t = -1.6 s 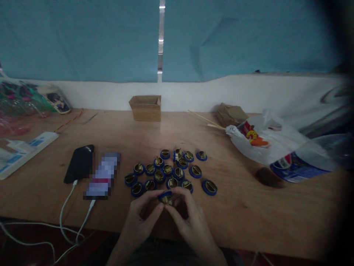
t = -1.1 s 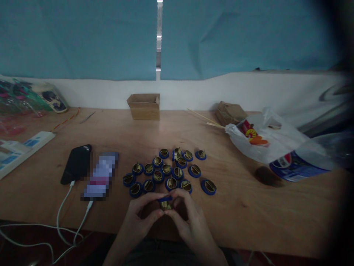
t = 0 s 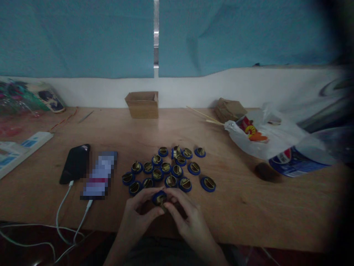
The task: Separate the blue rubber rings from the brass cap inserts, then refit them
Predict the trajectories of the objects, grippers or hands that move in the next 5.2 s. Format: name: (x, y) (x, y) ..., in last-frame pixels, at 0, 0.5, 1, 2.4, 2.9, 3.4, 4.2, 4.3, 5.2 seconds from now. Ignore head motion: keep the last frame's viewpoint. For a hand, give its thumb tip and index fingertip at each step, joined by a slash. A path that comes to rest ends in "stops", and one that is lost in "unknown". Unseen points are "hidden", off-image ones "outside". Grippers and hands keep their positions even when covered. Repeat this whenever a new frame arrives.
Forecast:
blue rubber ring: (159, 197) (156, 196) (158, 199) (157, 201) (157, 208) (156, 208) (149, 196) (154, 196) (160, 190)
brass cap insert: (160, 200) (157, 199) (158, 203) (158, 195) (161, 200) (163, 206) (173, 195) (170, 198) (161, 202)
left hand: (163, 208)/(161, 191) (162, 208)/(157, 186) (163, 212)/(160, 189) (155, 200)/(156, 200) (155, 202)/(156, 203) (155, 200)/(156, 202) (154, 195)/(154, 189) (161, 204)/(162, 190) (159, 204)/(162, 195)
right hand: (168, 202)/(162, 192) (167, 200)/(161, 193) (170, 202)/(165, 200) (167, 200)/(163, 202) (163, 203)/(163, 199) (160, 210)/(161, 207) (171, 201)/(175, 203) (169, 203)/(173, 205) (165, 213)/(164, 211)

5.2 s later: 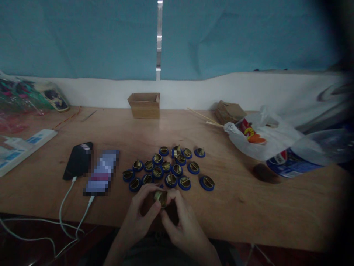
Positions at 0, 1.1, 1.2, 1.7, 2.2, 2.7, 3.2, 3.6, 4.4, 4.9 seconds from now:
blue rubber ring: (160, 187) (161, 189) (161, 189) (162, 190) (163, 192) (159, 191) (155, 190) (166, 190) (153, 190) (156, 193)
brass cap insert: (161, 198) (161, 200) (161, 201) (160, 201) (161, 202) (161, 203) (163, 203) (173, 204) (174, 201) (174, 201)
left hand: (159, 200)/(162, 192) (163, 210)/(164, 198) (163, 210)/(164, 198) (162, 207)/(165, 197) (161, 205)/(165, 199) (162, 205)/(164, 199) (163, 211)/(163, 197) (172, 210)/(175, 197) (148, 207)/(157, 193) (152, 210)/(163, 201)
right hand: (165, 209)/(164, 206) (170, 211)/(171, 208) (170, 210)/(170, 206) (166, 212)/(174, 223) (166, 210)/(175, 222) (185, 197)/(182, 213) (211, 201)/(209, 204) (219, 197)/(217, 198) (222, 192)/(222, 195) (214, 187)/(214, 181)

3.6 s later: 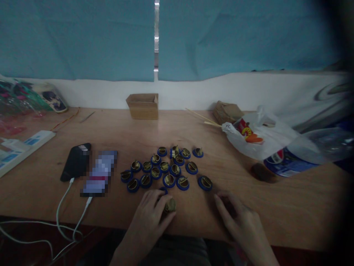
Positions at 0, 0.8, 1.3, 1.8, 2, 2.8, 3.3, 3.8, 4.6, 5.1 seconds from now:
blue rubber ring: (163, 191) (150, 191) (153, 194) stops
blue rubber ring: (205, 183) (205, 183) (204, 183) (193, 187) (170, 207) (157, 208) (159, 211) (156, 215) (157, 217) (155, 214)
brass cap insert: (205, 182) (205, 182) (205, 181) (194, 187) (171, 207) (160, 215) (160, 222) (159, 224) (158, 223) (156, 210)
left hand: (170, 210)/(173, 198) (146, 208)/(155, 194) (150, 210)/(160, 202) (157, 208)/(163, 196) (162, 206)/(171, 199) (160, 219)/(165, 203) (170, 245)/(167, 203) (170, 241)/(164, 208) (168, 238)/(165, 207) (159, 221)/(156, 201)
right hand: (217, 197)/(215, 198) (220, 192)/(220, 195) (211, 187)/(212, 181) (200, 191)/(199, 191) (179, 214)/(171, 211) (167, 221)/(165, 208) (169, 216)/(166, 208) (169, 215)/(164, 210) (170, 217)/(166, 220) (167, 219)/(162, 221)

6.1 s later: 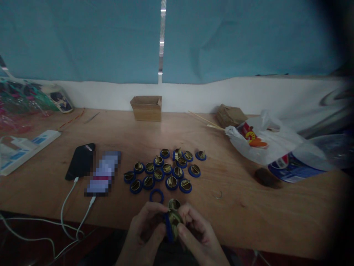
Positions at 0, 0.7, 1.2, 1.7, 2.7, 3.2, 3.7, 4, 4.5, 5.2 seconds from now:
blue rubber ring: (169, 228) (151, 211) (155, 202) (156, 194) stops
brass cap insert: (175, 222) (201, 202) (196, 203) (195, 201) (193, 199) stops
left hand: (165, 222)/(167, 213) (152, 208)/(147, 207) (152, 200)/(149, 197) (153, 195)/(153, 190) (151, 201)/(159, 201) (151, 202)/(158, 209) (150, 202)/(154, 214) (150, 202)/(155, 215) (151, 205)/(156, 214) (152, 202)/(154, 218)
right hand: (179, 221)/(181, 231) (199, 204)/(208, 215) (194, 205)/(205, 216) (193, 203)/(204, 213) (191, 201)/(201, 211) stops

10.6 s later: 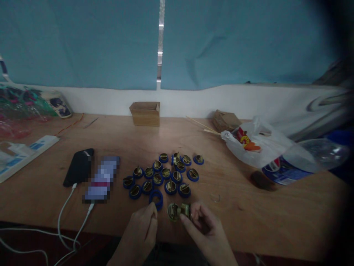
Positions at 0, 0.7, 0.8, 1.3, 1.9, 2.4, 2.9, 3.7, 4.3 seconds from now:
brass cap insert: (184, 211) (179, 219) (179, 220) (169, 216) (169, 219) (170, 225) (167, 230) (168, 227) (128, 196)
left hand: (152, 214)/(156, 226) (154, 222)/(160, 200) (155, 222)/(161, 201) (167, 224)/(173, 208) (167, 226)/(174, 211) (168, 238)/(175, 218) (170, 247)/(174, 220) (173, 241)/(175, 218) (131, 201)/(125, 188)
right hand: (184, 212)/(194, 222) (177, 223)/(190, 232) (176, 223)/(191, 233) (170, 227)/(181, 232) (176, 222)/(183, 226) (175, 231)/(182, 229) (171, 225)/(175, 232) (173, 226)/(176, 242) (232, 195)/(228, 210)

